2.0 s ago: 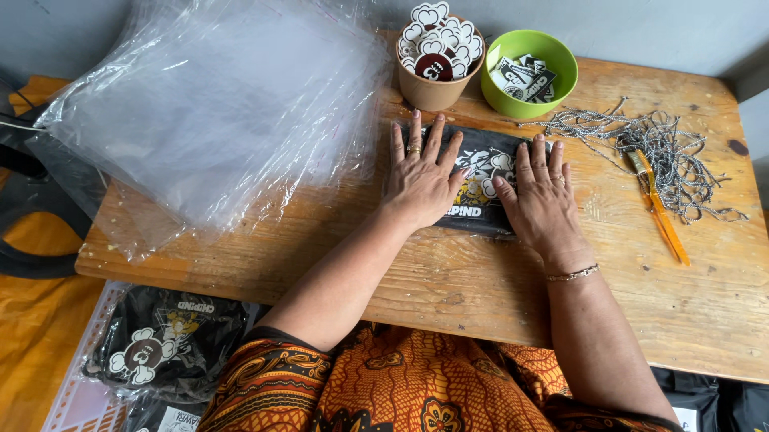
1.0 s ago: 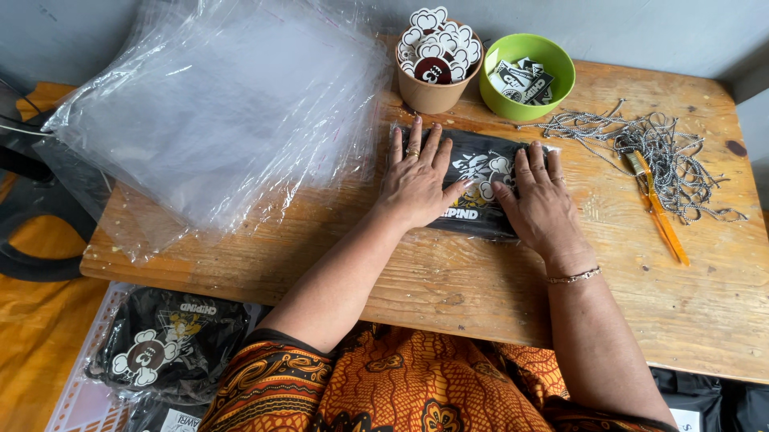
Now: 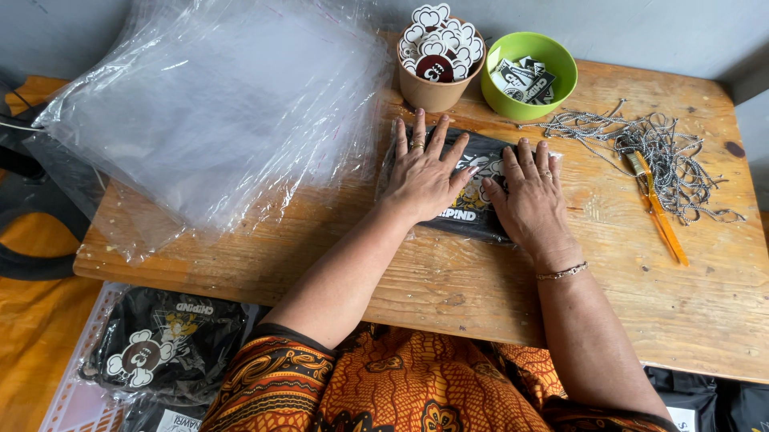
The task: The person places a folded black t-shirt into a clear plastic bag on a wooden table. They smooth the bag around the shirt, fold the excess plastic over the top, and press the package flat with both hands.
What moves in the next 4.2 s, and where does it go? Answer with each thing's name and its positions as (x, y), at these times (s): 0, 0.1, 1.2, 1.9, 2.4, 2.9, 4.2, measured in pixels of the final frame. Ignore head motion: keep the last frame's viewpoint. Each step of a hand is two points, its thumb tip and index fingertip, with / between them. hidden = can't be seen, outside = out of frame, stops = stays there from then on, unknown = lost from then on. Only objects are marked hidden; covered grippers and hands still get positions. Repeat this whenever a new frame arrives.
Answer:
left hand: (477, 168)/(467, 138) (477, 168)/(466, 138) (470, 171)/(468, 125) (470, 170)/(468, 143) (469, 172)/(467, 143) (459, 156)/(449, 126) (470, 173)/(457, 139)
right hand: (481, 180)/(507, 150) (482, 181)/(507, 151) (463, 189)/(485, 155) (462, 190)/(480, 157) (498, 171)/(529, 143) (497, 175)/(532, 147) (466, 184)/(488, 155)

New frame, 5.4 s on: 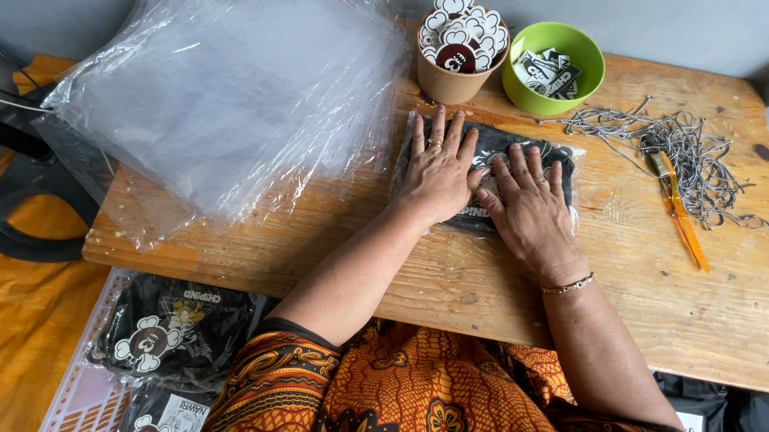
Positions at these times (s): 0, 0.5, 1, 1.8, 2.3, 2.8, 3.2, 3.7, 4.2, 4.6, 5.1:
left hand: (488, 170)/(474, 133) (485, 171)/(473, 134) (487, 170)/(474, 134) (466, 139)/(456, 120) (441, 121)/(414, 112) (437, 106)/(412, 101) (435, 105)/(419, 111) (432, 104)/(417, 95) (423, 103)/(421, 93) (432, 105)/(422, 79) (495, 161)/(468, 126)
right hand: (476, 190)/(498, 158) (462, 181)/(488, 150) (502, 166)/(527, 140) (508, 172)/(542, 144) stops

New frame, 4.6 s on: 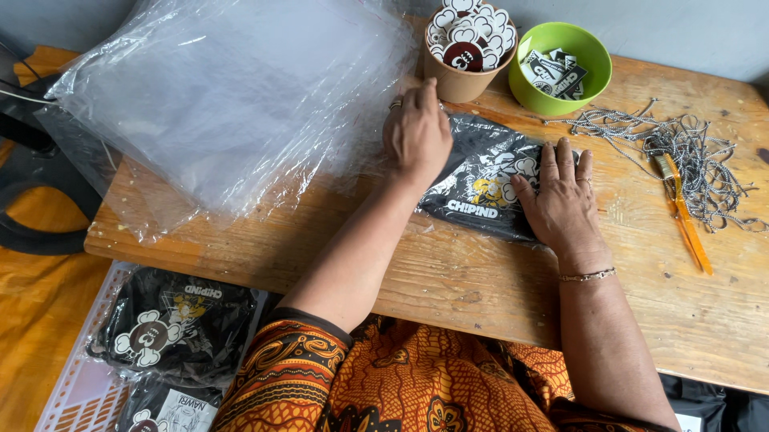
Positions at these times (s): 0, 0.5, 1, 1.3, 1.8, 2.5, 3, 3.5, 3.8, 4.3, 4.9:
left hand: (437, 104)/(428, 77) (500, 160)/(472, 125) (496, 167)/(472, 129) (491, 173)/(472, 130) (492, 164)/(471, 126) (494, 164)/(489, 125) (490, 168)/(483, 132) (489, 167)/(483, 132) (490, 166)/(483, 132) (482, 160)/(470, 124) (481, 166)/(477, 135)
right hand: (516, 177)/(548, 145) (512, 175)/(547, 148) (514, 165)/(551, 137) (460, 181)/(491, 143) (506, 173)/(536, 142) (486, 175)/(505, 143) (514, 169)/(544, 138) (526, 169)/(563, 138) (494, 179)/(521, 146) (510, 179)/(537, 144) (505, 188)/(532, 153)

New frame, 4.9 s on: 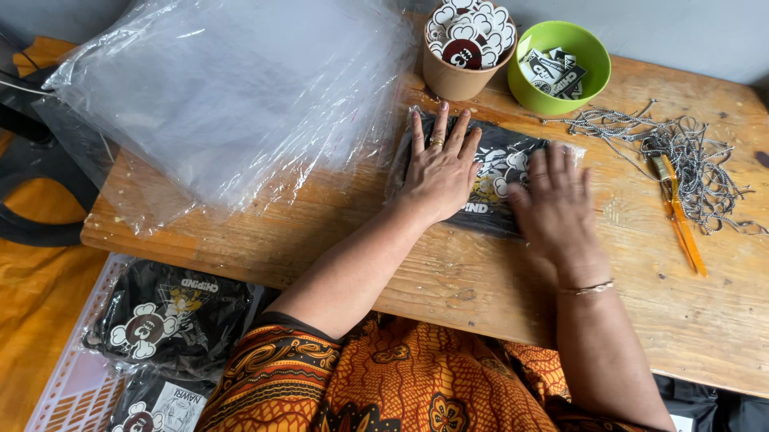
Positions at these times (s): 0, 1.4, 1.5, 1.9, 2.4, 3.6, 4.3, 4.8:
black t-shirt in clear plastic bag: (485, 178) (489, 178) (490, 180) (495, 205) (497, 207) (502, 195) (499, 192) (490, 189)
left hand: (478, 164)/(475, 133) (446, 121)/(425, 109) (445, 128)/(423, 103) (449, 128)/(423, 118) (439, 126)/(422, 129) (446, 117)/(436, 116) (459, 137)/(432, 113) (505, 151)/(493, 112)
right hand: (502, 187)/(530, 152) (565, 161)/(593, 146) (563, 164)/(585, 151) (585, 157)/(597, 165) (582, 165)/(590, 173) (601, 157)/(610, 166) (595, 150)/(599, 166) (546, 167)/(572, 139)

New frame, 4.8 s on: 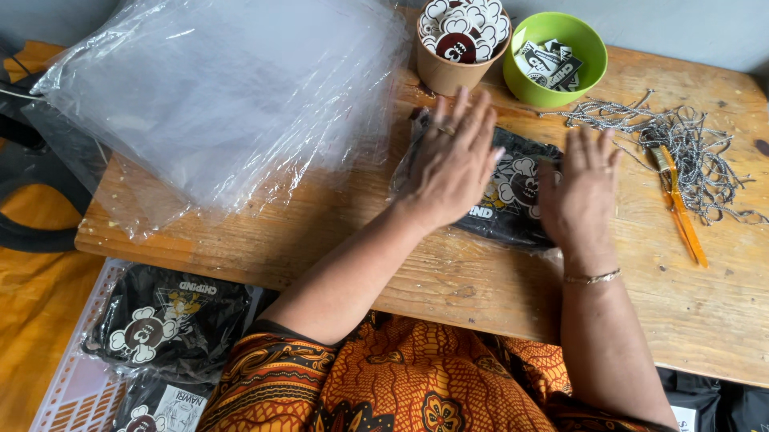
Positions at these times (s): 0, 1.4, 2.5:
left hand: (501, 146)/(489, 106) (478, 149)/(459, 103) (490, 175)/(483, 132)
right hand: (543, 161)/(570, 131) (483, 186)/(508, 145) (570, 164)/(608, 151)

